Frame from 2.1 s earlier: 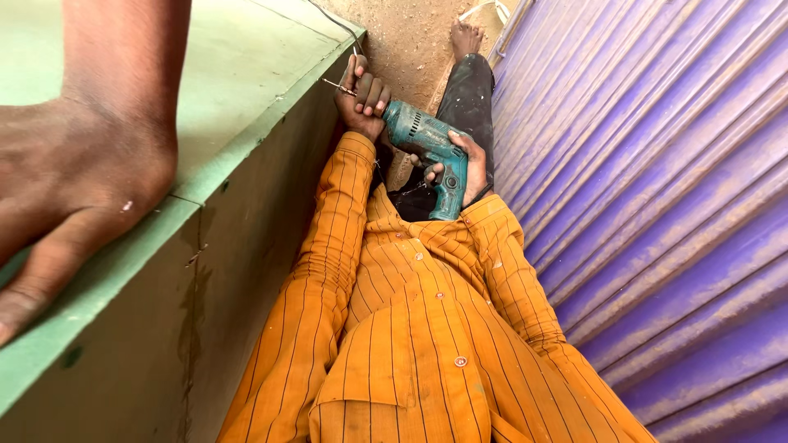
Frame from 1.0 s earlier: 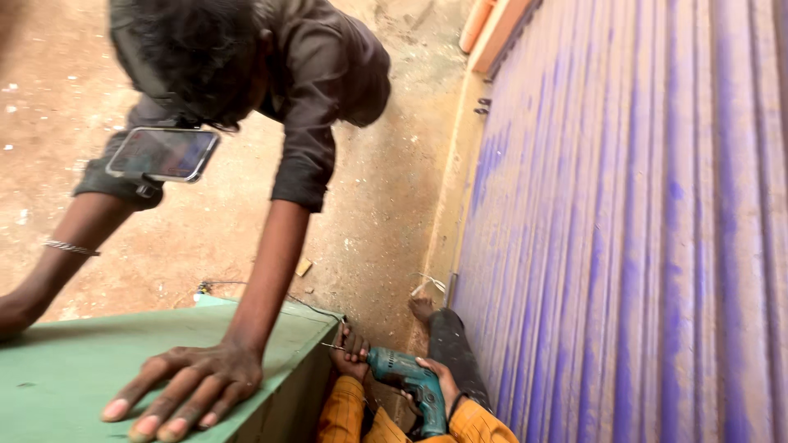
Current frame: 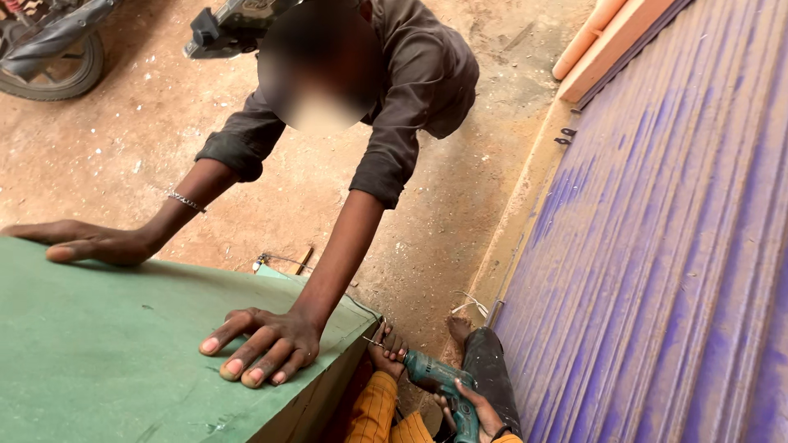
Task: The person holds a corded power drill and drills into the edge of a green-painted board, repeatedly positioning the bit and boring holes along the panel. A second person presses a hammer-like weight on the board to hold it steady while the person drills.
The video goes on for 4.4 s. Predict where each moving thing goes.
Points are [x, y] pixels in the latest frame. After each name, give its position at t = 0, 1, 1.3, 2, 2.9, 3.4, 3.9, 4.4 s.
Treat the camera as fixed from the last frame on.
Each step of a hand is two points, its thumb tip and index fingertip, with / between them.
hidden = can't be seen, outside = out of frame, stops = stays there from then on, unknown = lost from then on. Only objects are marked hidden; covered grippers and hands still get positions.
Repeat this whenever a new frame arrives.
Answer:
teal corded power drill: [440, 380] [432, 373] [432, 376] [428, 380] [421, 387] [419, 383] stops
left hand: [223, 347]/[228, 359] [370, 306]/[379, 315] [373, 306]/[382, 316] [376, 308]/[384, 320] [372, 312]/[379, 324] stops
right hand: [454, 373]/[438, 384] [443, 359]/[420, 370] [436, 365]/[422, 377] [433, 382]/[420, 384] [424, 393]/[416, 395] [421, 387]/[416, 392] [418, 389]/[410, 389] [415, 390]/[404, 390]

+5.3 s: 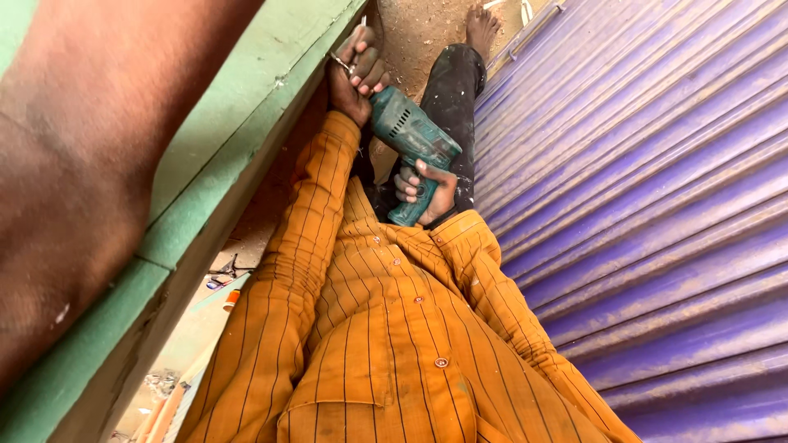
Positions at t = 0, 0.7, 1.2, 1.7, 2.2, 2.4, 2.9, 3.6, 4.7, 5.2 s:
teal corded power drill: [412, 133] [412, 135] [443, 154] [475, 215] [489, 241] [488, 245] [452, 228] [426, 224] [417, 228] [425, 217]
left hand: outside/[366, 24] outside/[366, 19] outside/[400, 34] [510, 94]/[506, 129] [433, 96]/[454, 85] [437, 94]/[453, 92] [356, 98]/[384, 105] [292, 116]/[315, 120] [276, 115]/[303, 130] [287, 108]/[307, 122]
right hand: [415, 141]/[394, 132] [407, 148]/[387, 141] [433, 182]/[438, 156] [477, 248]/[457, 205] [476, 274]/[480, 235] [473, 280]/[485, 239] [434, 265]/[452, 220] [415, 268]/[442, 203] [416, 280]/[432, 207] [416, 265]/[428, 191]

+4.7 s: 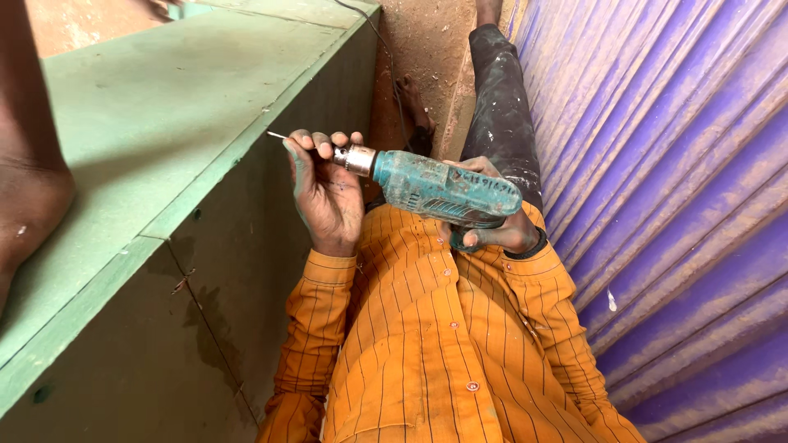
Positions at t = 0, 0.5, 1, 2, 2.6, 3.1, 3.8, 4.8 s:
teal corded power drill: [440, 191] [444, 177] [442, 179] [435, 186] [442, 187] [442, 180] [447, 162] [435, 162]
left hand: [285, 147]/[308, 149] [293, 139]/[311, 142] [296, 134]/[338, 151] [317, 113]/[338, 153] [332, 107]/[341, 152] [334, 98]/[341, 146] [334, 73]/[341, 127] [324, 67]/[325, 126]
right hand: [464, 240]/[451, 167] [458, 226]/[442, 154] [452, 228]/[440, 148] [445, 232]/[437, 154] [450, 224]/[443, 147] [450, 217]/[445, 144] [455, 191]/[466, 104] [445, 204]/[437, 133]

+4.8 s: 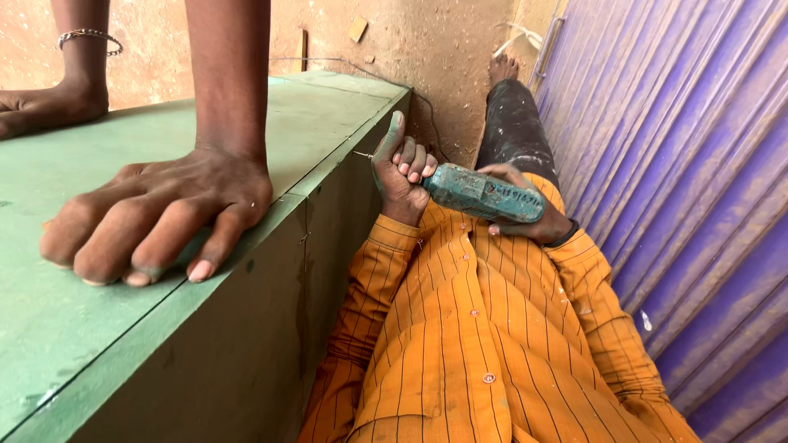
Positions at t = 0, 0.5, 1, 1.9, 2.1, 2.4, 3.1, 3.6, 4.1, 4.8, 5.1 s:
left hand: [392, 116]/[387, 162] [385, 124]/[380, 168] [366, 126]/[362, 171] [398, 126]/[388, 169] [396, 125]/[386, 168] [399, 126]/[390, 169] [401, 131]/[394, 172] [393, 134]/[387, 174] [394, 137]/[388, 176] stops
right hand: [485, 232]/[478, 173] [488, 234]/[470, 191] [477, 235]/[459, 187] [500, 238]/[487, 203] [496, 234]/[484, 205] [500, 232]/[490, 202] [506, 237]/[490, 200] [498, 239]/[485, 203] [500, 245]/[487, 198] stops

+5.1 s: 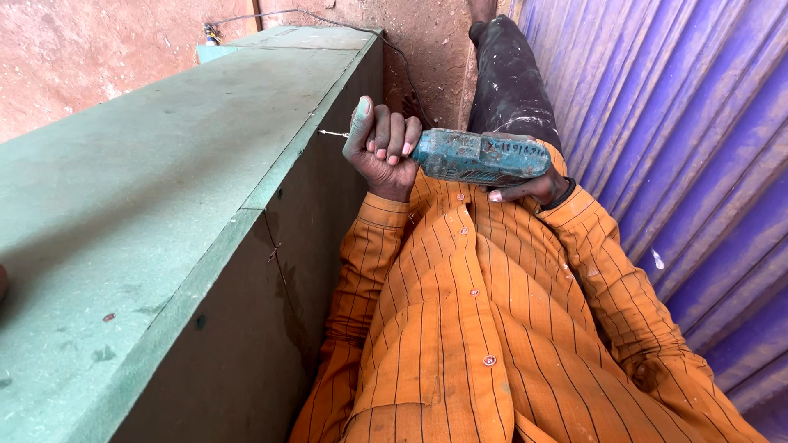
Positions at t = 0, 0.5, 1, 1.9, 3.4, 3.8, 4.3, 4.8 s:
right hand: [497, 198]/[478, 144] [494, 204]/[469, 150] [490, 203]/[469, 146] [484, 196]/[465, 143] [469, 177]/[455, 130] [473, 174]/[448, 127] [478, 188]/[459, 124] [495, 187]/[467, 131]

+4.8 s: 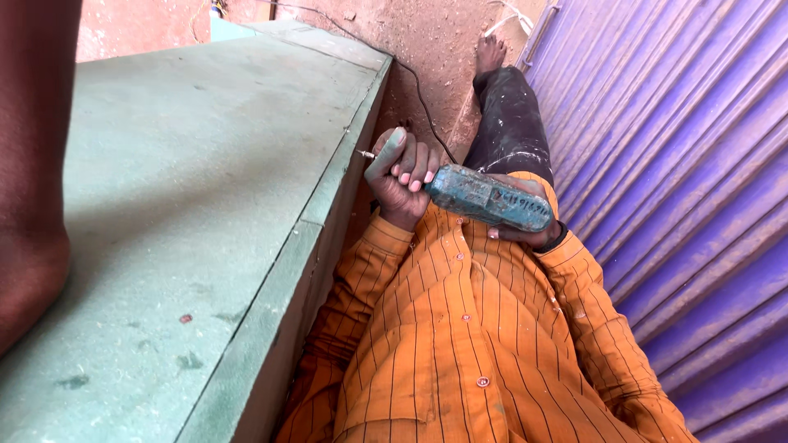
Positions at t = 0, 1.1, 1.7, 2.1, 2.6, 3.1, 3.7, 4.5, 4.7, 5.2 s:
teal corded power drill: [483, 199] [483, 202] [492, 199] [477, 185] [452, 165] [503, 147] [576, 130] [549, 111] [567, 126] [587, 152]
thin metal nail: hidden hidden hidden hidden hidden [357, 138] [428, 112] [561, 28] outside outside
left hand: [398, 131]/[388, 168] [398, 133]/[387, 169] [407, 128]/[397, 168] [373, 110]/[373, 162] [352, 88]/[356, 132] [388, 123]/[374, 97] [439, 124]/[459, 109] [598, 3]/[625, 33] outside/[680, 32] [455, 16]/[476, 23]
right hand: [487, 234]/[472, 177] [490, 244]/[479, 188] [498, 240]/[486, 190] [484, 224]/[483, 162] [460, 199]/[476, 164] [509, 191]/[509, 166] [550, 203]/[532, 154] [543, 176]/[515, 130] [572, 187]/[531, 134] [569, 201]/[551, 185]

